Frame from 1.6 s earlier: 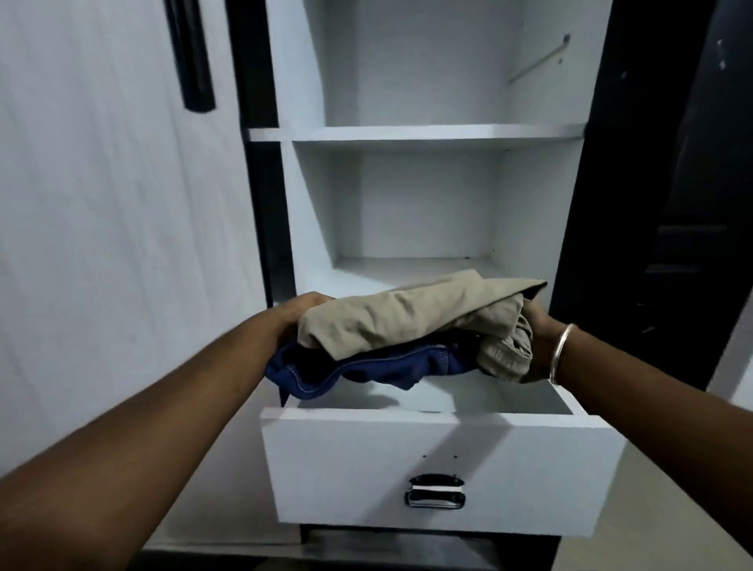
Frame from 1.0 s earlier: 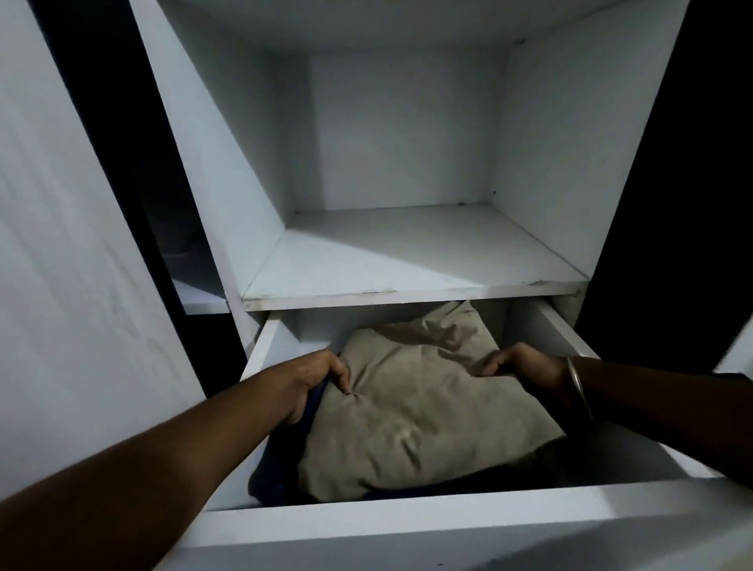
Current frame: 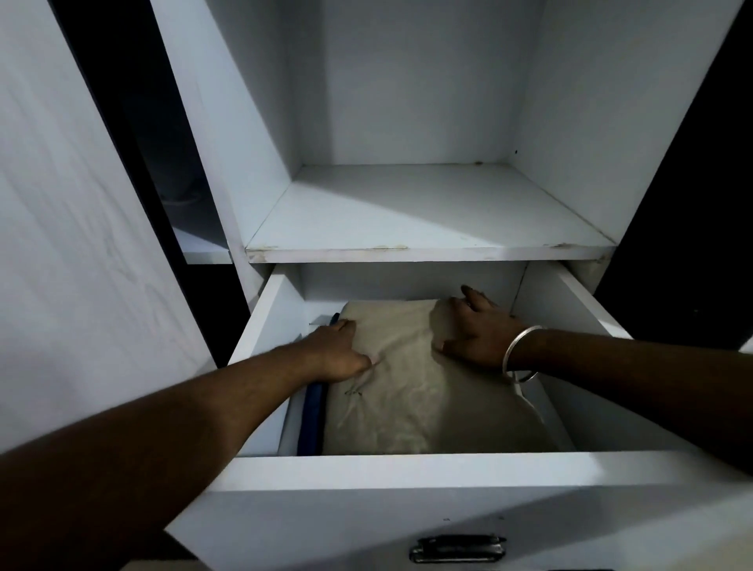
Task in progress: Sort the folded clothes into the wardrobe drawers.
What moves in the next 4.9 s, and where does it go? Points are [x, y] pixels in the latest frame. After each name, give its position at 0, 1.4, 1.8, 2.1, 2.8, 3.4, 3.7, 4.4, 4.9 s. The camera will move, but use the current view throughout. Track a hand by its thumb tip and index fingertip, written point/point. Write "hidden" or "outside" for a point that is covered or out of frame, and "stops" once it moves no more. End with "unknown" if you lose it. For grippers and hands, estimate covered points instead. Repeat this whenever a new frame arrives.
folded beige and blue clothes: [412, 383] [416, 309] hidden hidden hidden hidden hidden hidden hidden
white drawer with metal handle: [453, 494] [435, 383] [424, 330] [420, 322] [418, 313] stops
white drawer with metal handle: hidden [418, 408] [418, 408] [418, 408] [418, 408] [418, 408] [416, 396] [412, 406] [419, 442]
left hand: [378, 357]/[354, 321] [371, 351]/[353, 261] [369, 286]/[336, 241] [368, 277]/[340, 240] [361, 264]/[338, 246] [385, 415]/[389, 401] [393, 422]/[390, 410] [396, 416]/[394, 415] [399, 462]/[396, 463]
right hand: [434, 341]/[452, 297] [459, 369]/[475, 264] [458, 304]/[481, 242] [459, 287]/[483, 244] [458, 277]/[483, 245] [440, 413]/[439, 402] [430, 418]/[432, 413] [425, 418]/[423, 420] [436, 466]/[432, 463]

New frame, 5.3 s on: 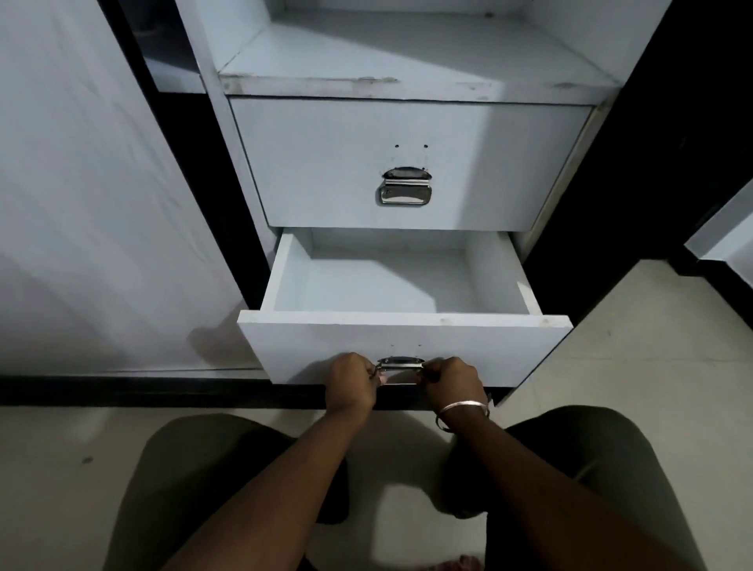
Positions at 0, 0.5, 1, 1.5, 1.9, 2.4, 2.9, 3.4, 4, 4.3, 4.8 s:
folded pink, black and blue clothes: hidden hidden hidden hidden hidden hidden hidden hidden [117, 269] [336, 184] [364, 177]
white drawer with metal handle: [402, 339] [403, 363] stops
left hand: [384, 376]/[376, 381] [381, 400]/[377, 404] [340, 397]/[356, 400] [3, 457]/[35, 432] unknown
right hand: [422, 374]/[419, 368] [427, 398]/[426, 395] [410, 398]/[410, 391] [49, 468]/[60, 467] unknown

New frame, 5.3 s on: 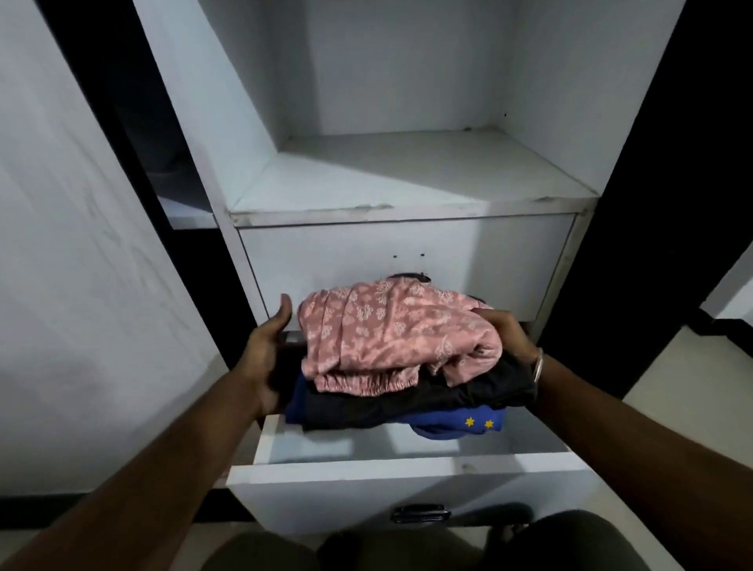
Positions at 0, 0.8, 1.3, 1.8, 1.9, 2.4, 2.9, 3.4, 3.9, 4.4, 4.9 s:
folded pink, black and blue clothes: [402, 356] [405, 407] [400, 410] [399, 419] [399, 419] [399, 419] [399, 419] hidden hidden hidden hidden
white drawer with metal handle: [420, 489] [420, 489] [420, 489] [419, 484] [420, 481] [413, 428] [406, 384] [403, 364] [403, 357] stops
left hand: [296, 291]/[340, 325] [398, 381]/[386, 343] [384, 424]/[371, 364] [382, 487]/[386, 450] [381, 478]/[379, 445] [366, 416]/[293, 424] [355, 404]/[306, 377] [342, 380]/[325, 359] [337, 378]/[337, 366] [383, 437]/[389, 428] [392, 426]/[387, 432]
right hand: [444, 311]/[441, 326] [423, 366]/[428, 335] [421, 420]/[421, 364] [435, 482]/[434, 453] [433, 472]/[430, 443] [443, 417]/[506, 408] [443, 385]/[458, 389] [433, 376]/[444, 356] [455, 382]/[451, 368] [419, 435]/[422, 430] [405, 427]/[415, 434]

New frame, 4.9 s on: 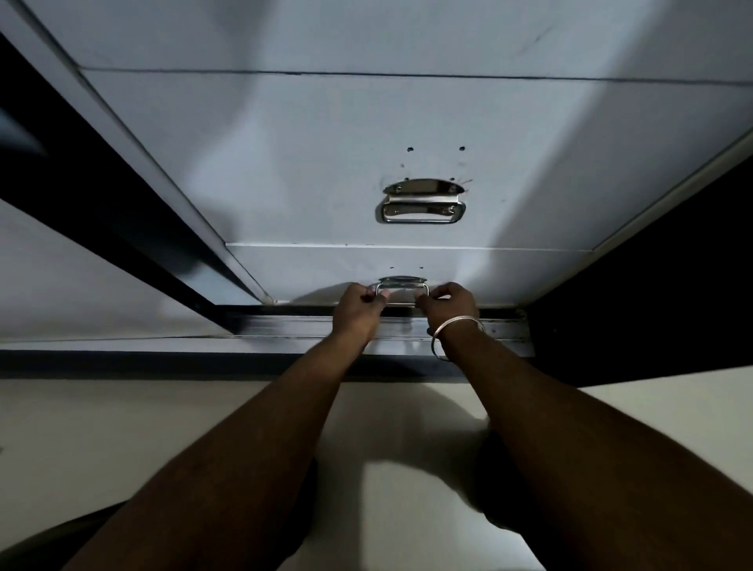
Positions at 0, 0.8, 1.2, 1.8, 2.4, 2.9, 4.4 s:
white drawer with metal handle: [402, 277] [404, 298] [408, 372] [414, 419] [412, 449] stops
left hand: [388, 288]/[380, 295] [384, 325]/[383, 323] [387, 410]/[384, 425] [389, 484]/[376, 480] [309, 548]/[320, 541] unknown
right hand: [407, 290]/[421, 299] [412, 335]/[413, 336] [418, 418]/[414, 415] [426, 461]/[439, 454] [320, 555]/outside unknown

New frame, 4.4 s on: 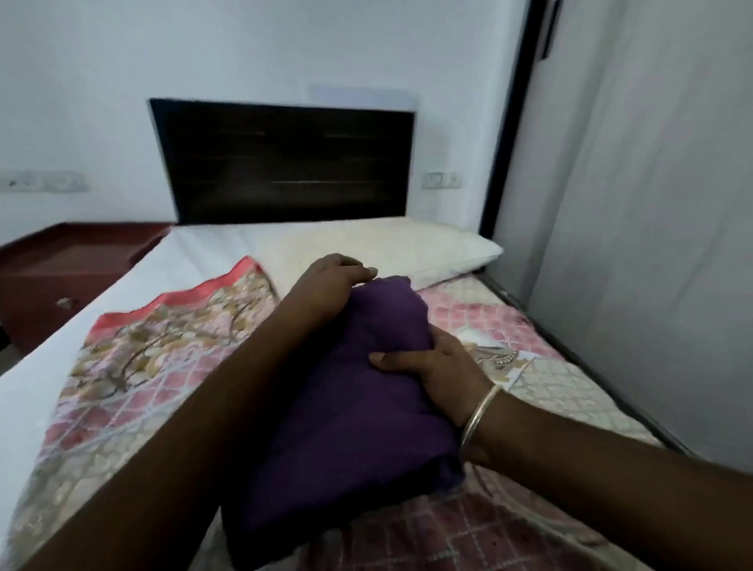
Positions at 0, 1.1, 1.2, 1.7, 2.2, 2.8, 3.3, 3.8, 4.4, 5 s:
folded purple and navy clothes: [347, 418] outside outside outside outside outside outside outside stops
left hand: [369, 270]/[367, 272] outside outside outside outside outside outside outside outside outside

